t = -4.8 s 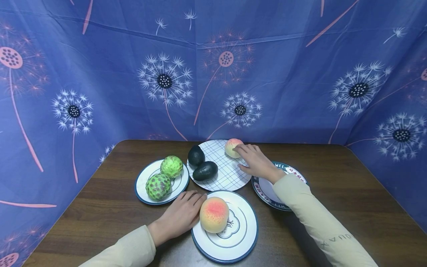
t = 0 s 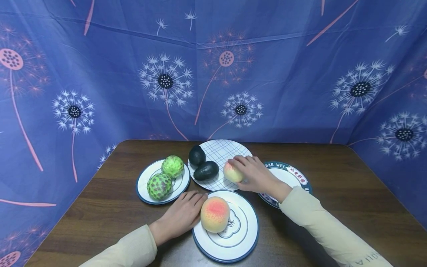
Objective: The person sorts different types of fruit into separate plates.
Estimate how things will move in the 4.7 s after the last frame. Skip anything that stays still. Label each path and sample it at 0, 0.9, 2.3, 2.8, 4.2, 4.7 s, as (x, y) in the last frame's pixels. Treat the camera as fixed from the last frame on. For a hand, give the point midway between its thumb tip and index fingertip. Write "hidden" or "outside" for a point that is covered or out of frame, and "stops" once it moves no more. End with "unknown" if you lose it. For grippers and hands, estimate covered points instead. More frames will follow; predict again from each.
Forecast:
pale yellow and pink peach: (235, 171) (241, 192) (241, 206) (242, 209) (242, 214) (242, 214)
right hand: (236, 175) (241, 196) (241, 209) (246, 212) (253, 212) (269, 196)

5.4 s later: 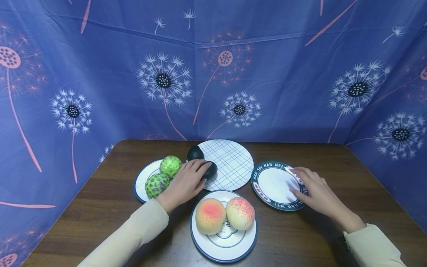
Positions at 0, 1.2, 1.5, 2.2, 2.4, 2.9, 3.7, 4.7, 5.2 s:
dark green avocado: (205, 171) (205, 170) (205, 171) (206, 170) (207, 169) (213, 165) (232, 163) (258, 165) (264, 169)
left hand: (211, 173) (214, 172) (215, 172) (215, 173) (216, 172) (222, 167) (241, 165) (267, 167) (274, 170)
right hand: (296, 182) (307, 185) stops

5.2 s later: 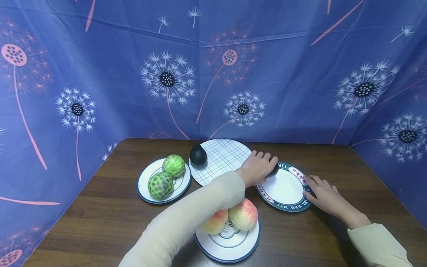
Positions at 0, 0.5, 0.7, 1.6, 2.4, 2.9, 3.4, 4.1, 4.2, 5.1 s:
left hand: (277, 170) (279, 174) (278, 175) (277, 176) (277, 174) (278, 178) (279, 177) (267, 164) (262, 163) (222, 154)

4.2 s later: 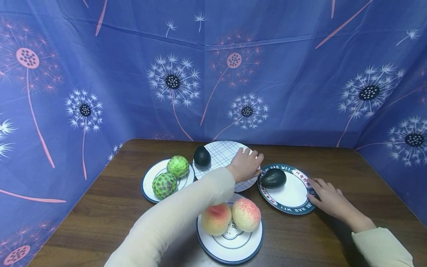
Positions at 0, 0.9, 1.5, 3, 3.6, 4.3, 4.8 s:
left hand: (266, 165) (225, 155) (216, 157) (212, 160) (212, 158) (211, 158) (216, 156)

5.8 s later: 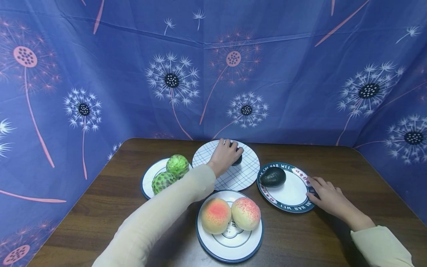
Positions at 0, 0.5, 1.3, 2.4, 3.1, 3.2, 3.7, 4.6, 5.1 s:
dark green avocado: (233, 156) (247, 158) (271, 164) (294, 179) (295, 191) (295, 192) stops
left hand: (238, 156) (253, 158) (278, 165) (302, 181) (303, 195) (302, 196) (302, 198) (301, 199) (298, 193)

